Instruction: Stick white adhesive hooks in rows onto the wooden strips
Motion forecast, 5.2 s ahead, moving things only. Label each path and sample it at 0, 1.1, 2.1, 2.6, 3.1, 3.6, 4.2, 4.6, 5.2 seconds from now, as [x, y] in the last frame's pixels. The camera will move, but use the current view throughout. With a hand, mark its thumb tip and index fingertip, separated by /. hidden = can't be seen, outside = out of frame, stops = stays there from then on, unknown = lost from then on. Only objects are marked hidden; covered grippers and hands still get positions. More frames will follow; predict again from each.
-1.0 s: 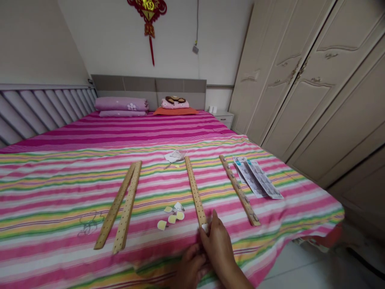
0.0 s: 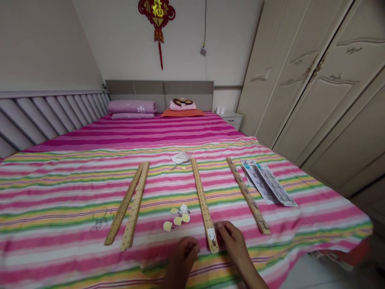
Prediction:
white adhesive hook: [186, 218] [186, 217] [203, 225] [201, 234] [199, 242] stops
left hand: [198, 244]/[198, 244] [183, 221]/[189, 214] [198, 238]/[199, 217] [196, 240]/[194, 233] [198, 240]/[196, 235] [196, 238]/[195, 238] [197, 238]/[196, 241] stops
right hand: [218, 221]/[217, 230] [214, 223]/[211, 227] [204, 230]/[201, 214] [202, 242]/[201, 223] [200, 245]/[193, 233] stops

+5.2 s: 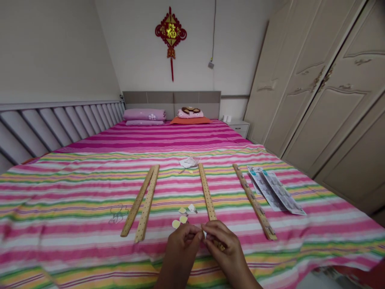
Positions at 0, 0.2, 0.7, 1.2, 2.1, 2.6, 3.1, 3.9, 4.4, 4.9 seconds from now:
left hand: [202, 233]/[204, 236] [202, 234]/[204, 238] [199, 235]/[202, 241] [197, 234]/[199, 238] [199, 233]/[200, 236] [197, 235]/[198, 237] [199, 233]/[197, 234] [198, 235]/[198, 238] [196, 237]/[195, 239] [196, 240]/[197, 244]
right hand: [207, 238]/[200, 226] [207, 238]/[199, 226] [205, 237]/[195, 228] [205, 238]/[197, 228] [206, 239]/[199, 228] [206, 239]/[198, 229] [203, 238]/[202, 224] [212, 225]/[203, 222] [205, 246]/[197, 225] [203, 246]/[197, 233]

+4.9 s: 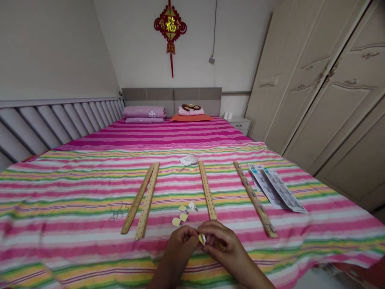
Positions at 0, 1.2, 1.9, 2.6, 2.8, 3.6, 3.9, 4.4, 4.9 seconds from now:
white adhesive hook: [203, 238] [218, 212] [218, 197] [216, 196] [215, 196] [217, 198] [217, 204] stops
yellow backing paper: [200, 239] [190, 182] hidden hidden hidden hidden hidden hidden hidden
left hand: [196, 238]/[197, 242] [189, 183]/[188, 186] [185, 156]/[184, 155] [212, 190]/[214, 192] [212, 191]/[215, 192] [209, 199]/[208, 200] [210, 213]/[209, 213] [212, 213]/[216, 213] [212, 211]/[214, 209]
right hand: [203, 245]/[198, 232] [221, 215]/[217, 204] [220, 199]/[217, 192] [218, 195]/[216, 195] [218, 196]/[215, 194] [216, 199]/[216, 197] [215, 205]/[217, 204] [219, 206]/[216, 197] [218, 208]/[216, 197]

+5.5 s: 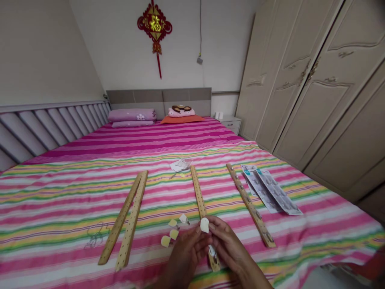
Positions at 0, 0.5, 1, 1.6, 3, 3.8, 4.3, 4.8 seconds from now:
white adhesive hook: [205, 226] [200, 227] [198, 231] [204, 225] [208, 225] [207, 228] stops
left hand: [201, 226]/[204, 227] [197, 228]/[199, 230] [192, 227]/[193, 232] [203, 229]/[199, 228] [205, 225]/[205, 227] [204, 228]/[204, 229] stops
right hand: [209, 226]/[207, 217] [205, 230]/[204, 221] [202, 232]/[201, 228] [208, 232]/[210, 228] [209, 231]/[214, 232] stops

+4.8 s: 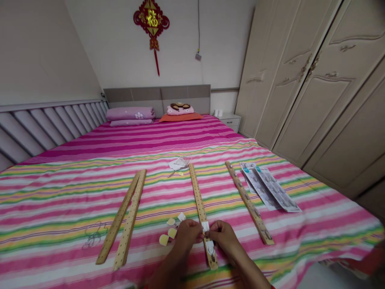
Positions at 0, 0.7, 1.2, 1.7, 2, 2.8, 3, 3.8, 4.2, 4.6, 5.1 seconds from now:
white adhesive hook: [182, 217] [182, 217] [182, 217] [182, 217] [182, 217] [183, 220] [183, 218] [184, 217] [192, 243] [194, 257] [196, 256]
left hand: [203, 227]/[201, 227] [204, 218]/[200, 222] [203, 224]/[203, 223] [202, 225]/[202, 224] [203, 224]/[202, 223] [183, 222]/[187, 215] [183, 219]/[187, 218] [180, 211]/[184, 216] [190, 233]/[193, 235] [190, 247]/[193, 241] [196, 260]/[199, 258]
right hand: [207, 231]/[213, 232] [207, 231]/[213, 230] [208, 230]/[213, 229] [207, 229]/[213, 230] [207, 226]/[213, 230] [210, 219]/[215, 227] [207, 222]/[213, 228] [205, 223]/[206, 229] [199, 239]/[197, 239] [197, 261]/[198, 252] [196, 265]/[197, 244]

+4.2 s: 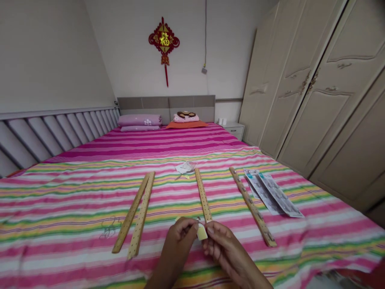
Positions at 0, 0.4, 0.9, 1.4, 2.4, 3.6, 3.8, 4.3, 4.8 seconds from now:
white adhesive hook: [202, 231] [204, 241] [205, 240] [205, 240] [204, 241] [204, 243] [205, 242] [206, 239] [205, 235]
left hand: [199, 223]/[202, 226] [199, 233]/[202, 231] [205, 244]/[207, 244] [205, 244]/[207, 245] [200, 245]/[200, 251] [200, 249]/[202, 256] [202, 248]/[203, 251] [203, 240]/[201, 244] [205, 237]/[203, 241]
right hand: [207, 228]/[205, 229] [206, 244]/[207, 239] [206, 248]/[205, 233] [206, 249]/[206, 234] [204, 251]/[203, 238] [204, 254]/[204, 239] [205, 253]/[204, 238] [209, 243]/[207, 234] [207, 243]/[206, 230]

